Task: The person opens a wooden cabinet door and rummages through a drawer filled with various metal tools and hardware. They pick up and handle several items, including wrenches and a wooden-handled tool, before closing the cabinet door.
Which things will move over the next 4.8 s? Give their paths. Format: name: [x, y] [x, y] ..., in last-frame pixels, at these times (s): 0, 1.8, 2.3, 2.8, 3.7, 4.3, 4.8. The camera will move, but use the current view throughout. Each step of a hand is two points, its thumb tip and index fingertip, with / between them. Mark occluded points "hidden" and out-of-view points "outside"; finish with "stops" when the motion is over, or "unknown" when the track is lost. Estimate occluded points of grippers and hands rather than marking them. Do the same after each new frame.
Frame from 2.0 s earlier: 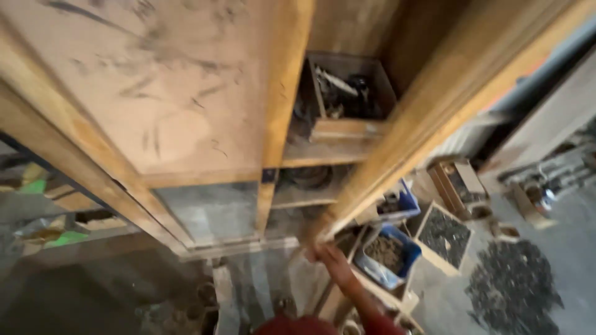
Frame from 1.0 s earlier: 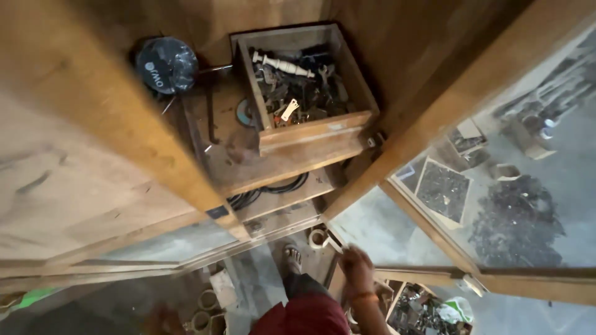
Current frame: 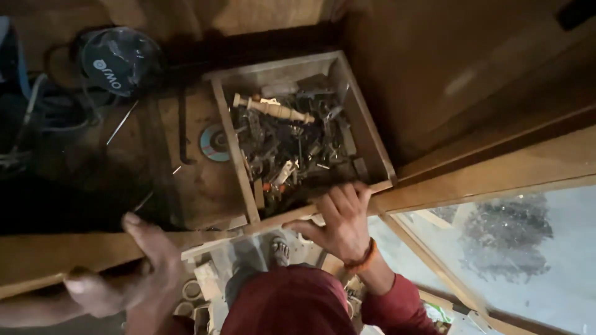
cabinet door with scribbled plywood panel: [74, 265] hidden hidden [56, 325] [55, 312] [78, 290] [97, 274]
wooden drawer of hardware: [296, 144] [284, 141] stops
dark metal tool bits: hidden hidden hidden hidden [306, 120] [317, 257] hidden
right hand: [289, 221]/[317, 201] [295, 179]/[283, 149] [304, 169]/[285, 156] [307, 158]/[292, 144] [323, 124]/[324, 113] [329, 239]/[325, 230] [297, 310]/[287, 306]

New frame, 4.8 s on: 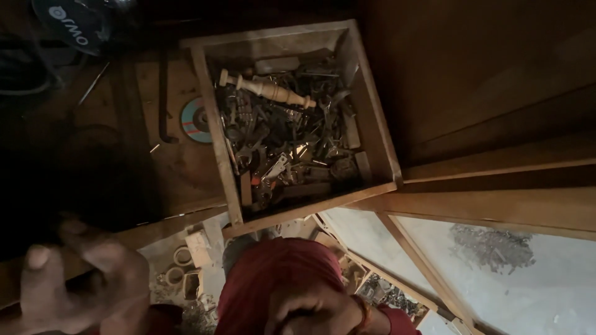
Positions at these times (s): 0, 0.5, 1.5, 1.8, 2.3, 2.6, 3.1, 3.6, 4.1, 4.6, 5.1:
turned wooden spindle: [267, 90] [267, 90] [267, 90] [267, 90] [267, 90] [267, 90] [267, 90] [267, 90] [261, 121] [234, 44] [273, 49]
short shiny metal bit: hidden hidden hidden hidden [252, 126] [234, 115] [269, 128] hidden hidden hidden hidden
right hand: [291, 326]/[280, 320] [378, 259]/[371, 247] [432, 249]/[437, 238] [432, 250]/[439, 240] [431, 251]/[438, 244] [431, 254]/[439, 244] [426, 251]/[433, 246] [421, 252]/[428, 244] [423, 251]/[432, 244] [429, 253]/[439, 247] [424, 253]/[432, 247]

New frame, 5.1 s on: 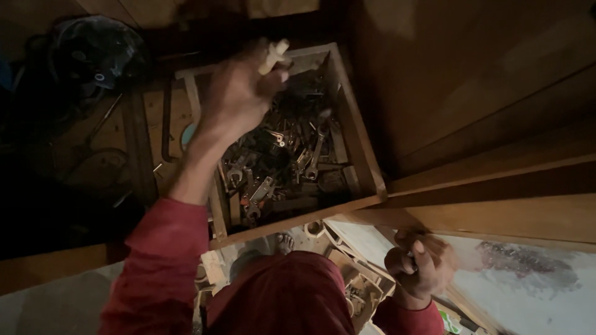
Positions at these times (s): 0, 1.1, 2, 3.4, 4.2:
turned wooden spindle: [265, 65] [287, 75] stops
dark metal tool bits: [412, 261] [417, 258] [414, 257] [253, 271] [176, 218]
left hand: [268, 86]/[274, 55] [270, 107]/[289, 93] [288, 119]/[291, 119] [227, 249]/[257, 247] [178, 233]/[199, 220]
right hand: [419, 251]/[420, 241] [420, 244]/[423, 231] [418, 247]/[424, 231] [267, 243]/[263, 216] [292, 144]/[293, 118]

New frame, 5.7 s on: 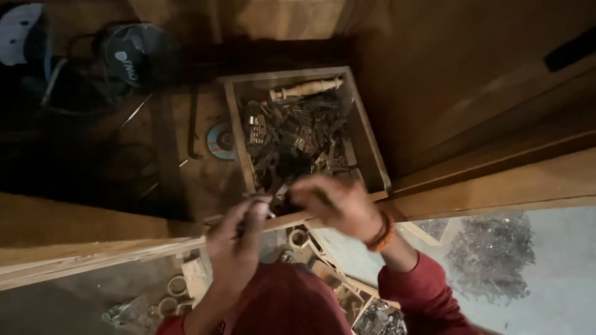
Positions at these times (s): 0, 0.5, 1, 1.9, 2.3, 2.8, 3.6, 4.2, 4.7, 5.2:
slim steel drill bit: hidden hidden hidden hidden hidden hidden [328, 80] [321, 80] [314, 83] [319, 79]
left hand: [263, 210]/[265, 197] [260, 200]/[264, 190] [258, 195]/[261, 182] [259, 193]/[262, 182] [263, 191]/[265, 180] [266, 191]/[268, 180] [261, 192]/[263, 181] stops
right hand: [304, 202]/[299, 184] [287, 150]/[285, 122] [315, 141]/[316, 129] [317, 118]/[301, 103] [317, 113]/[303, 97] [310, 111]/[300, 101] [342, 72]/[349, 52] [331, 72]/[325, 59] [325, 78]/[316, 62] [329, 73]/[322, 57]

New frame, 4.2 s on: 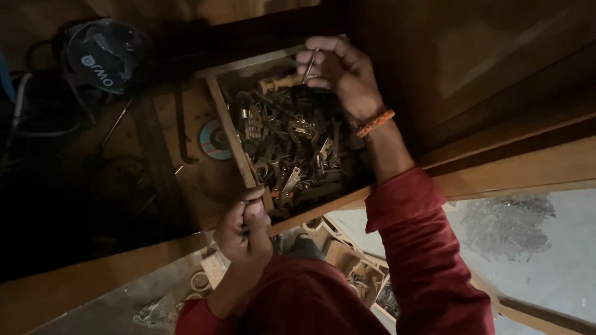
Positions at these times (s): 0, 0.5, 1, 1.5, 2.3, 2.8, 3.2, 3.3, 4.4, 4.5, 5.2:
right hand: [320, 56]/[311, 41] [313, 64]/[302, 47] [318, 58]/[307, 41] [317, 59]/[306, 45] [310, 71]/[302, 40] [307, 72]/[299, 50] [309, 70]/[299, 55] [309, 71]/[298, 56] [275, 125]/[270, 116] [274, 131]/[269, 123] [285, 95]/[279, 84]

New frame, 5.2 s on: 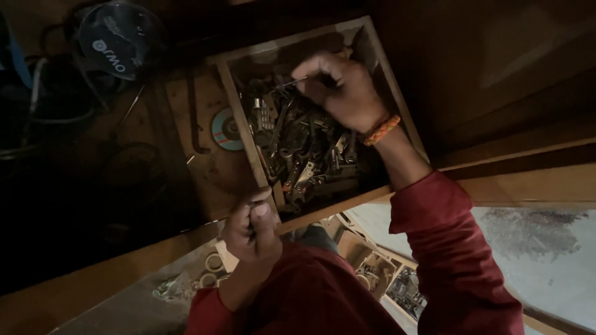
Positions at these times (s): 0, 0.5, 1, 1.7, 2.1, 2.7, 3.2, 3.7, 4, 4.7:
shiny combination spanner: hidden hidden hidden [281, 109] [303, 80] [277, 123] [283, 107] [288, 98] [279, 122] [295, 92]
right hand: [302, 86]/[297, 74] [298, 93]/[295, 78] [287, 156]/[274, 138] [297, 98]/[296, 87] [306, 79]/[304, 70] [282, 111]/[278, 105] [286, 92]/[284, 83] [289, 106]/[284, 97] [286, 106]/[281, 101] [294, 100]/[287, 85]

